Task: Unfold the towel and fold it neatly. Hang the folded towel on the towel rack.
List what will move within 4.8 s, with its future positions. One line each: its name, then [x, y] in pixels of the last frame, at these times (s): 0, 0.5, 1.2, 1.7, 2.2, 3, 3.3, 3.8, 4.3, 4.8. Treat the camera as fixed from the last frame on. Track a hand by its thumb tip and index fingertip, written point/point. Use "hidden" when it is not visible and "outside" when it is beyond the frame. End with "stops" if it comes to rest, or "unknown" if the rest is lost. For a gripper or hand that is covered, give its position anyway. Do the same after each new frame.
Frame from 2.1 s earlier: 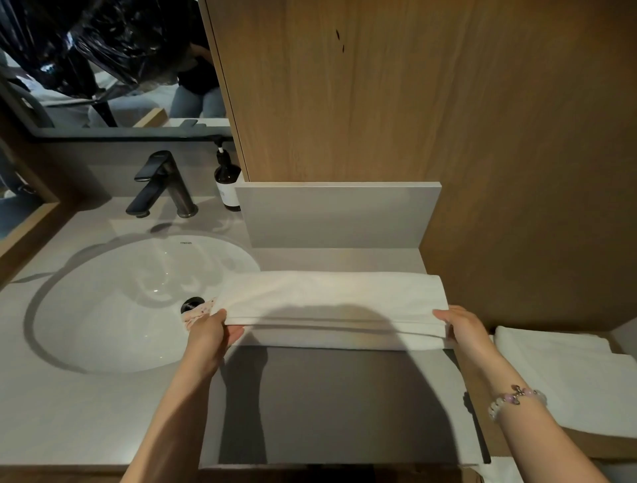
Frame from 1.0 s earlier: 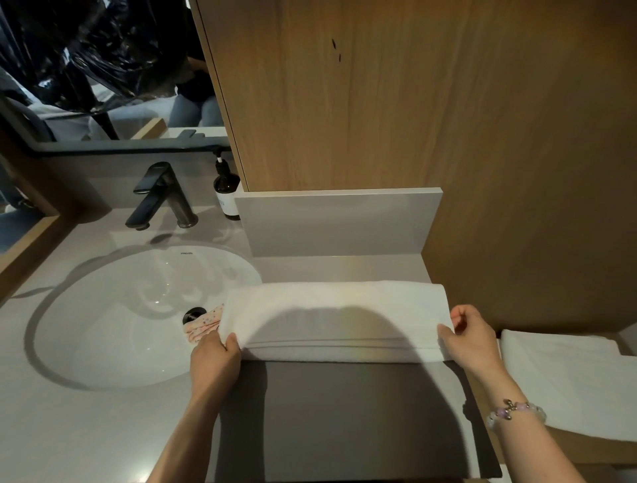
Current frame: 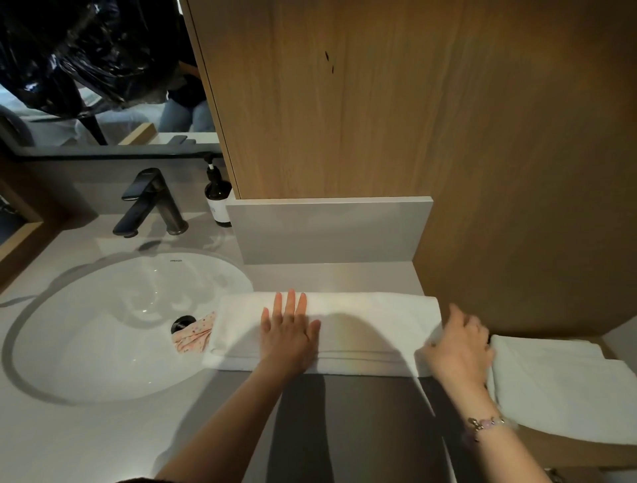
white hand towel: [326, 333] [328, 332] [329, 333] [323, 331] [340, 341] [344, 269] [384, 195] hidden hidden hidden
left hand: [322, 323]/[303, 292] [319, 322]/[300, 292] [288, 322]/[237, 301] [274, 350]/[249, 354] [318, 334]/[299, 347] [322, 242]/[313, 223] [380, 188]/[377, 173] unknown
right hand: [431, 342]/[455, 305] [349, 311]/[358, 282] [382, 311]/[423, 285] [323, 298]/[330, 280] [311, 308]/[333, 299] [361, 228]/[345, 228] [430, 188]/[402, 180] unknown

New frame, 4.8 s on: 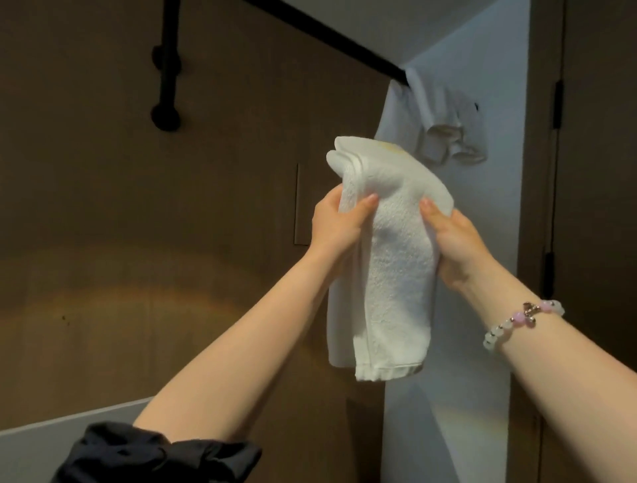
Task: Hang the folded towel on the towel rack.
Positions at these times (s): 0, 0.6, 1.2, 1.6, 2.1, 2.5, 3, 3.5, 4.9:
white hand towel: [386, 254] [406, 201] [386, 157] [379, 143] [374, 105] [358, 112] [377, 102] [387, 94] [374, 82]
left hand: [375, 196]/[370, 187] [392, 149]/[392, 140] [385, 102]/[387, 96] [386, 91]/[379, 81] [384, 60]/[373, 49] [365, 55]/[351, 51] [389, 83]/[372, 87] [377, 90]/[352, 91] [363, 66]/[354, 70]
right hand: [418, 199]/[407, 197] [430, 155]/[419, 150] [414, 110]/[409, 109] [406, 100]/[398, 102] [406, 69]/[392, 73] [381, 93]/[368, 97] [398, 80]/[389, 86] [395, 85]/[380, 95] unknown

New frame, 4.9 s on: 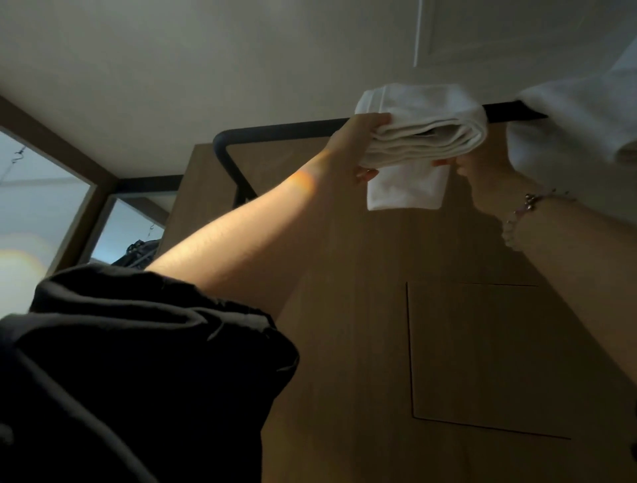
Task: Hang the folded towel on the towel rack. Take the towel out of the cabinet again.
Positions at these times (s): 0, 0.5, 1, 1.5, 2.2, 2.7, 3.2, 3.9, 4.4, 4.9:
white hand towel: [418, 134] [416, 138] [413, 143] [459, 142] [488, 146] [488, 148] [474, 192] hidden hidden hidden
left hand: [389, 124]/[381, 137] [383, 121]/[378, 135] [395, 133]/[375, 150] [446, 144]/[425, 158] [465, 162]/[453, 178] [463, 162]/[443, 168] [464, 237]/[434, 245] outside unknown

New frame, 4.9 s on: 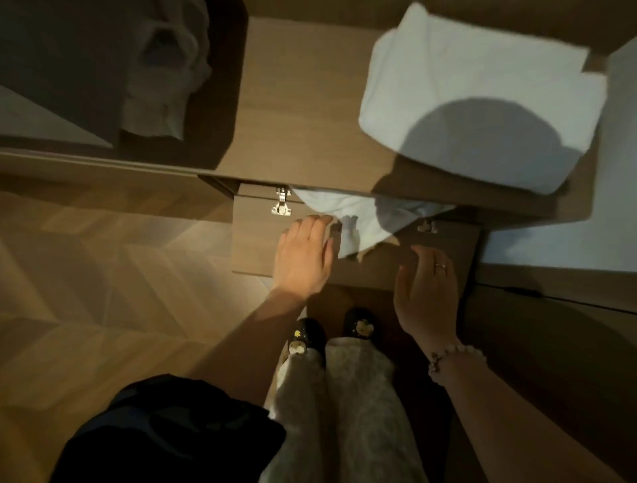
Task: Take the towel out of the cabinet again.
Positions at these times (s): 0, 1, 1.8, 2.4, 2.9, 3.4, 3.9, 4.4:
white hand towel: [353, 206] [353, 206] [353, 209] [345, 232] [342, 237] [342, 242] [337, 242] [330, 248]
left hand: [329, 240]/[327, 226] [326, 218]/[321, 208] [326, 218]/[322, 218] [342, 249]/[336, 249] [343, 252]/[319, 214] [340, 246]/[330, 226] [322, 225]/[326, 222] [307, 216]/[316, 215]
right hand: [405, 264]/[413, 247] [369, 232]/[374, 220] [365, 234]/[373, 218] [356, 231]/[375, 207] [374, 217]/[365, 232] [362, 214]/[351, 222] [357, 229]/[350, 234] [362, 221]/[352, 229]

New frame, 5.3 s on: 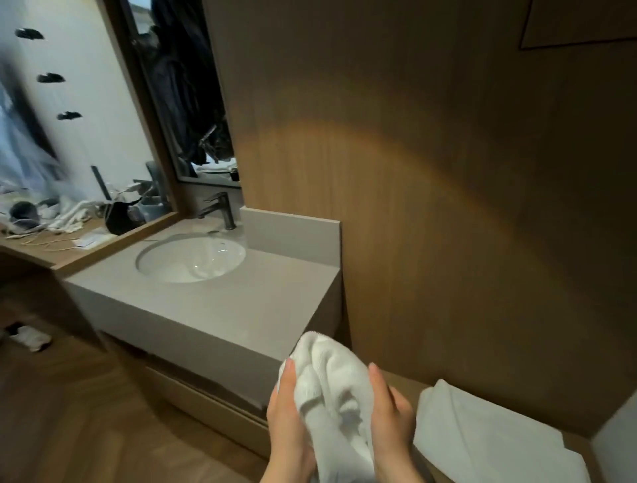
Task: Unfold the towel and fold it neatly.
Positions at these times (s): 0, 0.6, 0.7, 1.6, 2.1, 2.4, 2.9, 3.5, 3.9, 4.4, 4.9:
white hand towel: [333, 403] [241, 392] [215, 386] [209, 285] [226, 246] [234, 246] [235, 240] stops
left hand: [284, 349]/[306, 361] [201, 330]/[212, 332] [184, 321]/[196, 323] [199, 240]/[211, 249] [217, 207]/[224, 213] [232, 212]/[238, 218] [246, 205]/[256, 204] [243, 210]/[239, 217] [233, 214]/[233, 218] [230, 217]/[225, 222] [238, 215]/[230, 220]
right hand: [368, 362]/[356, 395] [273, 333]/[267, 368] [255, 326]/[246, 356] [235, 251]/[234, 272] [257, 221]/[256, 243] [273, 231]/[267, 238] [264, 218]/[258, 224] [271, 227]/[268, 232] [284, 237]/[283, 238] [281, 219]/[290, 226] [292, 217]/[285, 219]

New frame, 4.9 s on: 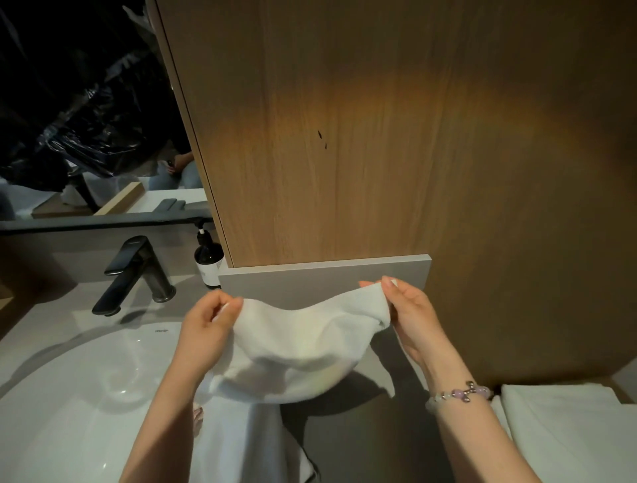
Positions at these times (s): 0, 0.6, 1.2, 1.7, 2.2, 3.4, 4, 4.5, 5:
white hand towel: [284, 367] [300, 378] [327, 392] [315, 394] [321, 395] [311, 387] [332, 405] [338, 408] [340, 413]
left hand: [240, 299]/[230, 319] [320, 304]/[307, 325] [277, 342]/[262, 356] [320, 297]/[317, 314] [303, 322]/[282, 339] [275, 300]/[263, 271] [287, 302]/[279, 263] [305, 303]/[289, 268] [243, 284]/[302, 277]
right hand: [378, 277]/[363, 286] [361, 277]/[342, 278] [458, 253]/[438, 269] [342, 275]/[328, 286] [398, 265]/[379, 276] [308, 306]/[302, 297] [316, 309]/[310, 297] [321, 310]/[315, 300] [330, 294]/[342, 285]

